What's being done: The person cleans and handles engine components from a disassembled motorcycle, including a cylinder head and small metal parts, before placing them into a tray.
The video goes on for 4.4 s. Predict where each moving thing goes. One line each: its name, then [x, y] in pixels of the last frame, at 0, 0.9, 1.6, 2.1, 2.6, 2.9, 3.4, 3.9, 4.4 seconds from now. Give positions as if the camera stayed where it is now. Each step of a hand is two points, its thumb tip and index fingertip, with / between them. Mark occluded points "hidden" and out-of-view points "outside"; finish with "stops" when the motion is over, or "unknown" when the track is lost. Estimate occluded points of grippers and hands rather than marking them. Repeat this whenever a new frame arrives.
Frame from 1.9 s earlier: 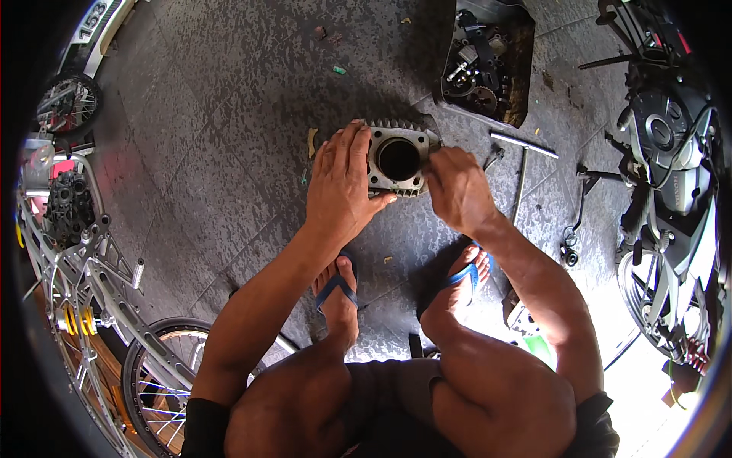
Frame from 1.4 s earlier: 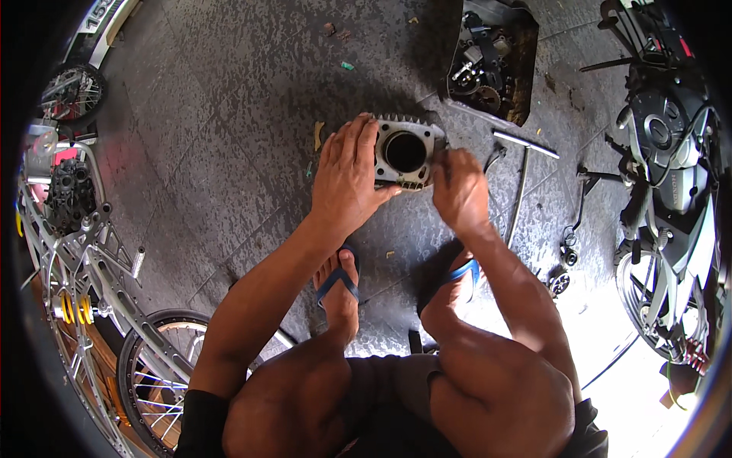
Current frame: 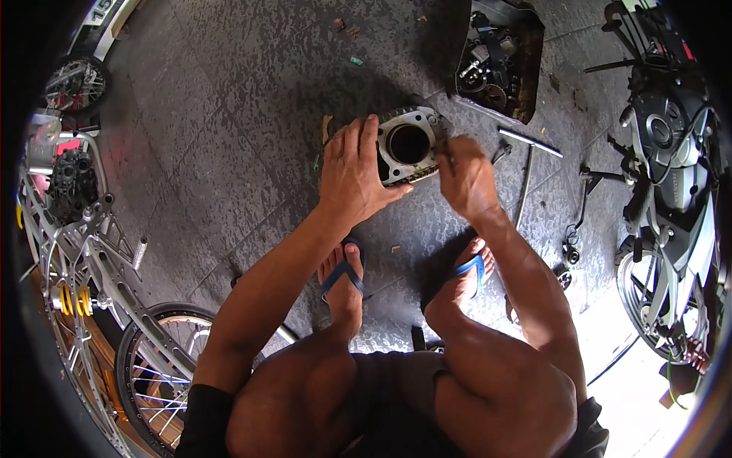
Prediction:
small dark piece of sandpaper: [440, 150] [428, 166] [435, 162] [437, 163] [430, 167] [427, 169] [432, 166] [431, 169] [459, 149]
left hand: [403, 185]/[374, 117] [398, 189]/[368, 116] [395, 191]/[371, 116] [401, 193]/[373, 122] [400, 194]/[370, 120] [400, 194]/[372, 119] [400, 195]/[372, 120] [400, 194]/[372, 121] [394, 198]/[369, 123]
right hand: [445, 155]/[447, 153] [429, 166]/[431, 165] [429, 172]/[430, 170] [436, 167]/[437, 165] [436, 169]/[435, 167] [434, 170]/[435, 167] [437, 167]/[439, 165] [434, 171]/[435, 169] [456, 156]/[457, 154]

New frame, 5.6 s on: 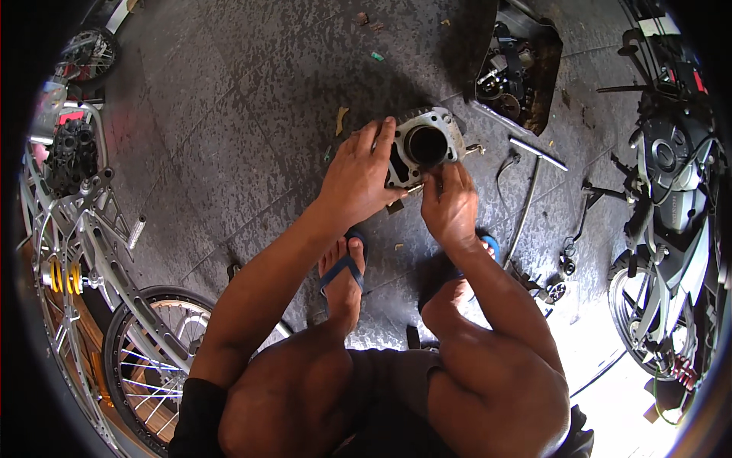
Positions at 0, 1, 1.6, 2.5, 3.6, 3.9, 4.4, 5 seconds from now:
small dark piece of sandpaper: [432, 171] [454, 136] [457, 149] [455, 156] [450, 138] [443, 157] [448, 162] [443, 167]
right hand: [428, 177]/[433, 176] [460, 144]/[459, 137] [462, 153]/[463, 147] [459, 162]/[460, 157] [456, 146]/[457, 146] [449, 162]/[452, 160] [453, 165]/[454, 162] [442, 171]/[446, 169]

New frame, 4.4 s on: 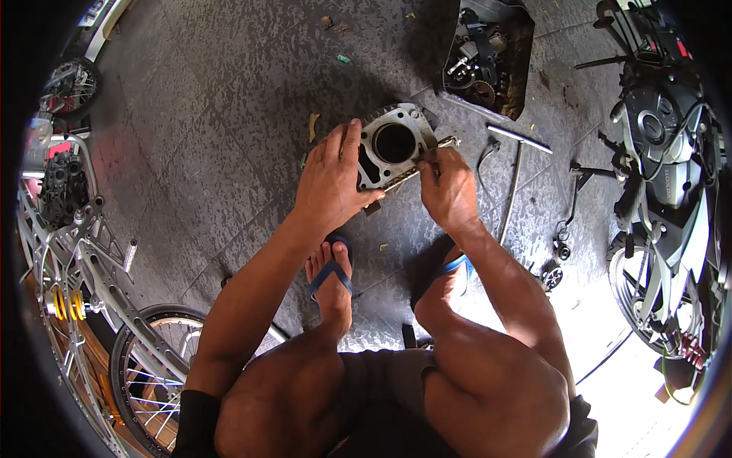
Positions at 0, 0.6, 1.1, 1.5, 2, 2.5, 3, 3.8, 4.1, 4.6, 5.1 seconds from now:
finned aluminium engine cylinder block: [390, 147] [392, 146] [393, 145] [387, 145] [387, 147] [388, 157] [387, 162] [394, 178] [396, 188] [397, 188] [391, 187]
small dark piece of sandpaper: [427, 157] [422, 163] [432, 151] [429, 150] [407, 164] [439, 162] [472, 174] [431, 170] [429, 171] [429, 174] [418, 174]
left hand: [379, 192]/[359, 119] [376, 190]/[358, 119] [376, 190]/[359, 118] [396, 189]/[344, 138] [383, 200]/[347, 145] [384, 206]/[344, 145] [396, 217]/[361, 126] [401, 226]/[368, 146] [415, 231]/[365, 163] stops
right hand: [432, 160]/[434, 156] [421, 167]/[425, 165] [421, 163]/[424, 163] [428, 155]/[430, 151] [415, 166]/[415, 165] [441, 163]/[442, 163] [479, 173]/[493, 180] [436, 175]/[439, 169] [434, 174]/[439, 168] [430, 178]/[433, 173] [422, 176]/[425, 169]

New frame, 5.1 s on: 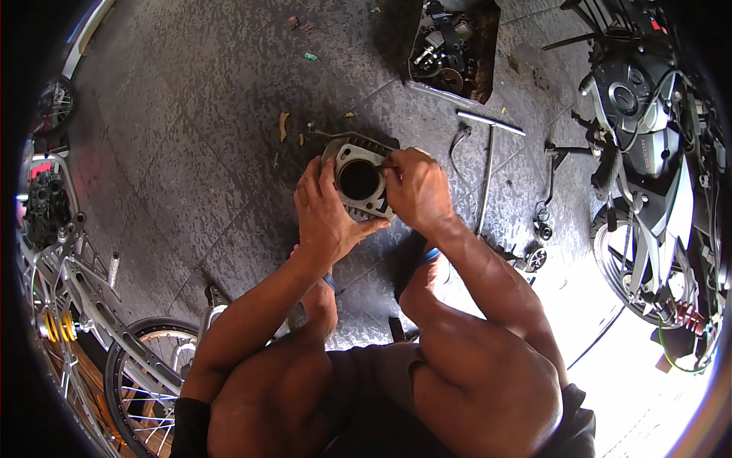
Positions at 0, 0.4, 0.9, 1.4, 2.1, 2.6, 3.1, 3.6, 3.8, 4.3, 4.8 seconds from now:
small dark piece of sandpaper: [388, 164] [393, 154] [400, 164] [396, 173] [387, 185] [388, 186] [387, 186] [407, 179] [408, 188] [422, 228] [475, 162]
right hand: [392, 165]/[394, 159] [397, 163]/[398, 157] [399, 173]/[402, 167] [397, 181]/[399, 180] [386, 195]/[387, 193] [388, 193]/[390, 192] [385, 195]/[389, 190] [409, 183]/[411, 181] [403, 202]/[406, 199] [422, 237]/[426, 234] [476, 168]/[477, 173]

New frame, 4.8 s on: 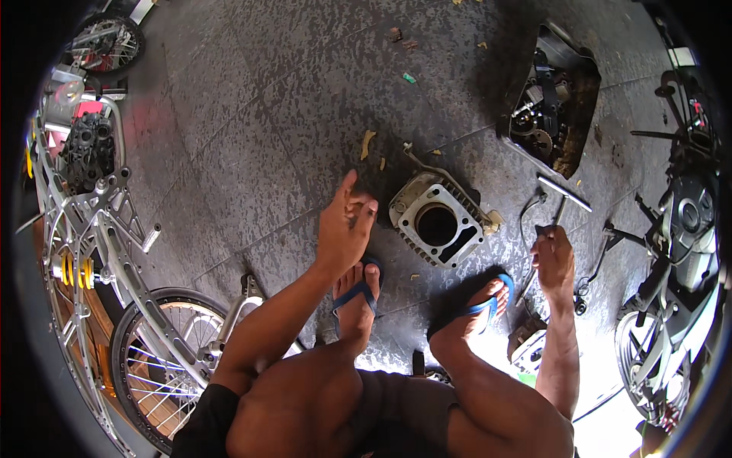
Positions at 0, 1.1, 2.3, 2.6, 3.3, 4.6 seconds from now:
small dark piece of sandpaper: [542, 230] hidden [484, 287] [495, 268] [498, 201] [437, 218]
left hand: [367, 194]/[364, 187] [418, 140]/[397, 162] [353, 231]/[364, 223] [368, 222]/[373, 219] [383, 226]/[373, 205] [397, 247]/[381, 201]
right hand: [542, 237]/[541, 241] [504, 206]/[494, 216] [474, 280]/[478, 281] [483, 267]/[496, 268] [506, 216]/[506, 206] [451, 224]/[453, 210]

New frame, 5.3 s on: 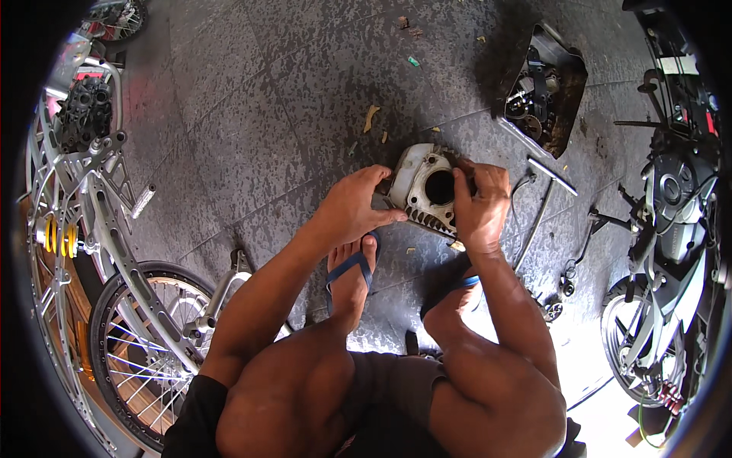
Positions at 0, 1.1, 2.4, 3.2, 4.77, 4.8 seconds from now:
small dark piece of sandpaper: [467, 173] [430, 184] hidden hidden [466, 199] [472, 191]
left hand: [404, 218]/[384, 171] [405, 218]/[386, 176] [403, 219]/[384, 178] [401, 222]/[388, 176] [419, 182]/[391, 160] [419, 181]/[390, 159]
right hand: [463, 171]/[467, 163] [437, 182]/[440, 177] [431, 200]/[428, 189] [435, 208]/[421, 192] [464, 216]/[462, 209] [470, 209]/[467, 202]

